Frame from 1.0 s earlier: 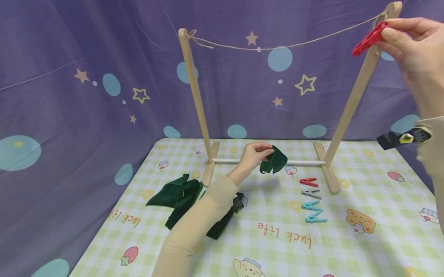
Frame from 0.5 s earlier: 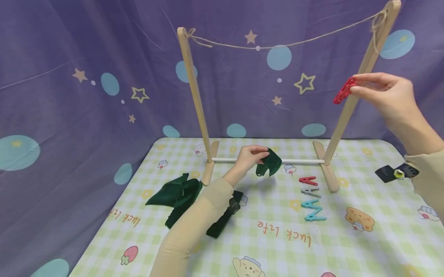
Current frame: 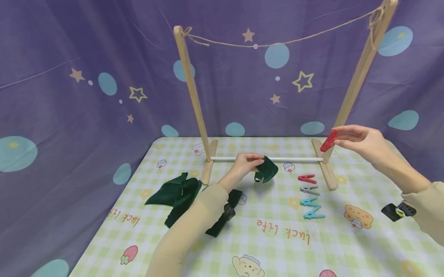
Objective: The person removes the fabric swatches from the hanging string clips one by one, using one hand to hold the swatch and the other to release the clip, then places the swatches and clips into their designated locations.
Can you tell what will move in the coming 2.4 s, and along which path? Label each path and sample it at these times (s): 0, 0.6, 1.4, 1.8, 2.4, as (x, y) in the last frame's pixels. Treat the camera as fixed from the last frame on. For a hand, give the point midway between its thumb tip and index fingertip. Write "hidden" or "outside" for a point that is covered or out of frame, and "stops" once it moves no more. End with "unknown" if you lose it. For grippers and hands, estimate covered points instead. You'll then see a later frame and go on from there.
dark green fabric swatch: (266, 170) (256, 194) (253, 204) (252, 208) hidden
red clothespin: (329, 141) (316, 180) (314, 214) (316, 222) hidden
left hand: (259, 160) (250, 188) (241, 210) (238, 216) unknown
right hand: (327, 136) (316, 176) (317, 212) (318, 220) unknown

